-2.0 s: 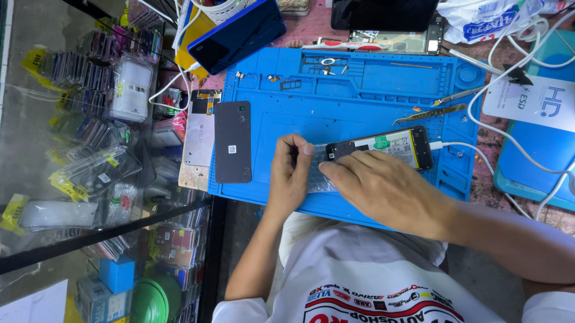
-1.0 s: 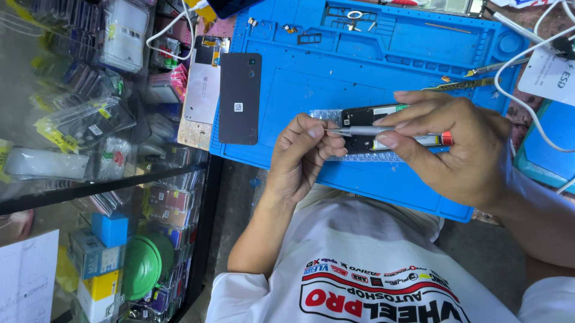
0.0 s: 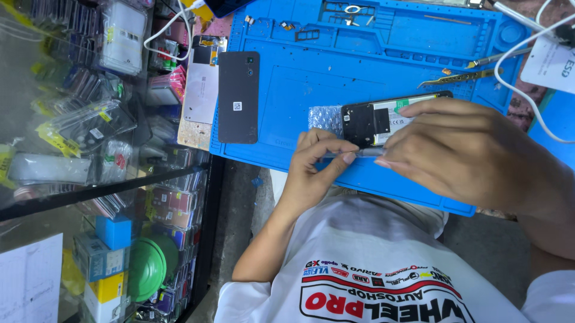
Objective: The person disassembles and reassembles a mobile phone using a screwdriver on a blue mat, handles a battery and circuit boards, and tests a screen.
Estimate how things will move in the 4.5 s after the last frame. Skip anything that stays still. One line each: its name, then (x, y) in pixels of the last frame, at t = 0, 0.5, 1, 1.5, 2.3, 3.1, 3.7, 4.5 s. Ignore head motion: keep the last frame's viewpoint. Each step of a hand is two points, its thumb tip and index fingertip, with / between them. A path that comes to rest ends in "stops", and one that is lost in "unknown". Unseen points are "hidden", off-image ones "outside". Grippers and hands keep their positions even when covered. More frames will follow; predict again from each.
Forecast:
left hand: (349, 159)/(352, 149) (342, 165)/(363, 144) (341, 164)/(362, 146) (342, 163)/(357, 148) (343, 164)/(359, 146) (347, 157)/(341, 112) (348, 156)/(343, 114) (350, 175)/(360, 156)
right hand: (390, 173)/(397, 157) (375, 165)/(395, 157) (380, 166)/(385, 157) (376, 167)/(359, 145) (369, 158)/(360, 131) (366, 159)/(362, 137) (365, 156)/(366, 132) (366, 146)/(379, 132)

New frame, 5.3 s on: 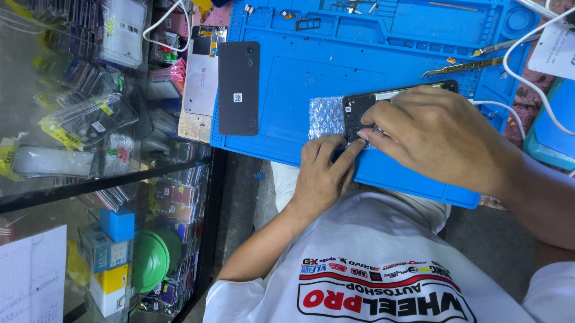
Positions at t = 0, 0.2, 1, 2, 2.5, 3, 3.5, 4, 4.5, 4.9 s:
silver screwdriver with red cap: hidden hidden (408, 101) (403, 121) (389, 124) (387, 119) hidden hidden hidden hidden
left hand: (353, 162)/(361, 140) (350, 153)/(348, 133) (339, 119)/(349, 119) (333, 124)/(339, 127) (338, 130)/(341, 131) (354, 144)/(358, 119) (352, 144)/(356, 114) (345, 151)/(339, 132) (324, 317)/(345, 319) (321, 297)/(351, 302)
right hand: (367, 140)/(377, 124) (372, 133)/(382, 114) (400, 100)/(417, 89) (392, 133)/(401, 118) (385, 138)/(406, 122) (374, 133)/(387, 119) (369, 136)/(379, 121) (366, 143)/(371, 123) (370, 147)/(370, 128) (378, 152)/(362, 135)

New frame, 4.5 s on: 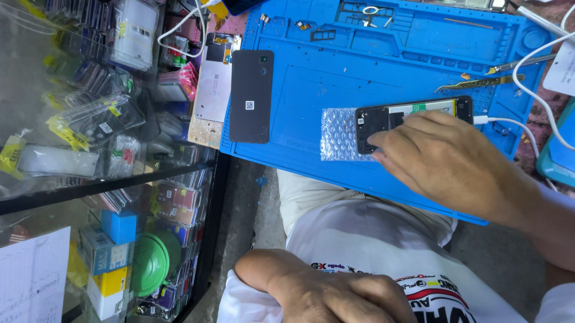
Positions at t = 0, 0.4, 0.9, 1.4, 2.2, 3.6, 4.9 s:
silver screwdriver with red cap: hidden hidden hidden hidden (409, 126) (374, 147) hidden
left hand: outside (331, 318)/(360, 322) (381, 60)/(388, 43) (395, 50)/(394, 44) (322, 111)/(331, 124) (344, 150)/(346, 143) (357, 157)/(343, 101)
right hand: (381, 164)/(380, 146) (388, 169)/(373, 151) (381, 171)/(365, 146) (397, 167)/(386, 144) (386, 149)/(415, 141) (377, 157)/(397, 147) (360, 159)/(355, 132)

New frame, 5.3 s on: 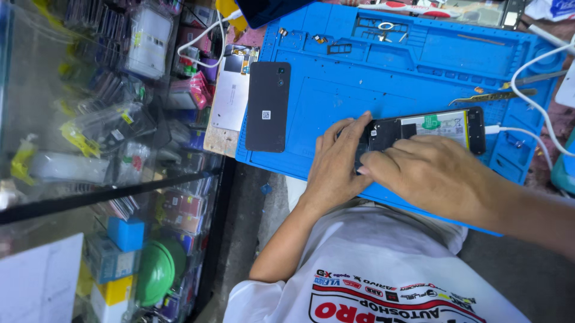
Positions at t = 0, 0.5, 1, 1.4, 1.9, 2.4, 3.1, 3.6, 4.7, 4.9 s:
black smartphone: (422, 135) (422, 135) (422, 135) (422, 135) (422, 135) (422, 135) (422, 135) (417, 142) (415, 139) (407, 141)
phone back cover: (268, 107) (268, 107) (268, 107) (268, 107) (268, 107) (280, 90) (417, 128) (418, 138) (417, 136) (411, 140)
left hand: (373, 172)/(365, 114) (377, 170)/(367, 113) (378, 169)/(371, 119) (383, 170)/(370, 118) (306, 114)/(269, 84) (300, 114)/(261, 73) (378, 163)/(376, 132) (374, 170)/(373, 132) (378, 167)/(380, 132) (379, 170)/(373, 140)
right hand: (388, 178)/(371, 159) (387, 174)/(382, 154) (383, 179)/(377, 168) (379, 171)/(386, 157) (474, 105)/(472, 78) (466, 158)/(464, 129) (445, 160)/(431, 122) (452, 166)/(435, 130) (454, 164)/(458, 118) (462, 161)/(462, 125)

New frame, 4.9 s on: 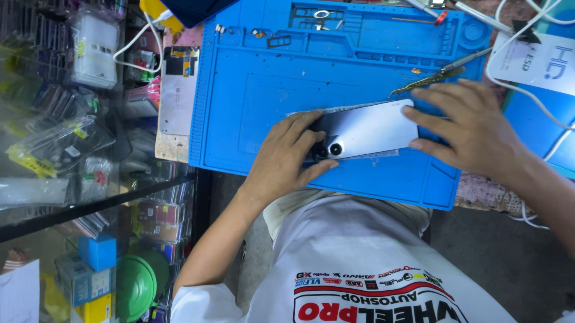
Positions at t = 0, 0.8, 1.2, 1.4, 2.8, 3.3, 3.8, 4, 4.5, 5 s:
black smartphone: (361, 131) (363, 138) (359, 137) (358, 139) (374, 143) (364, 142) (363, 173) (372, 185) (567, 128) (372, 193)
phone back cover: (361, 130) (364, 138) (361, 140) (360, 142) hidden hidden hidden hidden hidden hidden
bubble wrap pouch: (359, 155) (359, 155) (359, 155) (359, 155) (359, 155) (359, 155) (359, 155) (359, 155) (399, 87) (297, 92)
white charging cable: (525, 214) (525, 214) (525, 214) (525, 214) (440, 149) (473, 173) (520, 206) (544, 223) outside (534, 255)
left hand: (333, 165)/(324, 134) (328, 155)/(309, 108) (324, 145)/(299, 92) (325, 148)/(306, 94) (333, 143)/(328, 126) (326, 134)/(320, 106) (338, 171)/(325, 144) (354, 184)/(342, 153) (363, 132)/(363, 59) (284, 95)/(316, 63)
right hand: (415, 145)/(410, 109) (406, 142)/(408, 103) (399, 167)/(399, 104) (396, 169)/(399, 114) (403, 161)/(423, 124) (383, 172)/(402, 115) (382, 205)/(393, 140) (383, 214)/(385, 145) (501, 170)/outside (371, 220)/(383, 149)

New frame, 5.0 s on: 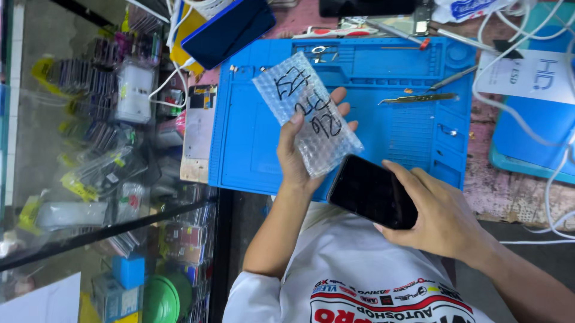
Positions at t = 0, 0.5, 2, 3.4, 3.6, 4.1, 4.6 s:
black smartphone: (375, 193) (379, 176) (368, 171) (332, 146) (335, 139) (338, 135) (300, 122)
bubble wrap pouch: (307, 114) (290, 129) (285, 124) (329, 144) (322, 139) (315, 138) (280, 126)
white charging cable: (530, 242) (529, 245) (520, 243) (495, 199) (523, 195) (534, 170) (544, 162)
left hand: (295, 115)/(322, 89) (276, 131)/(299, 95) (252, 137)/(290, 93) (351, 144)/(345, 106) (353, 142)/(353, 106) (356, 142)/(355, 112) (310, 142)/(298, 118)
right hand: (381, 227)/(386, 159) (382, 210)/(397, 146) (375, 205)/(387, 149) (396, 164)/(398, 147) (395, 172)/(403, 153) (391, 172)/(401, 155) (435, 175)/(464, 134)

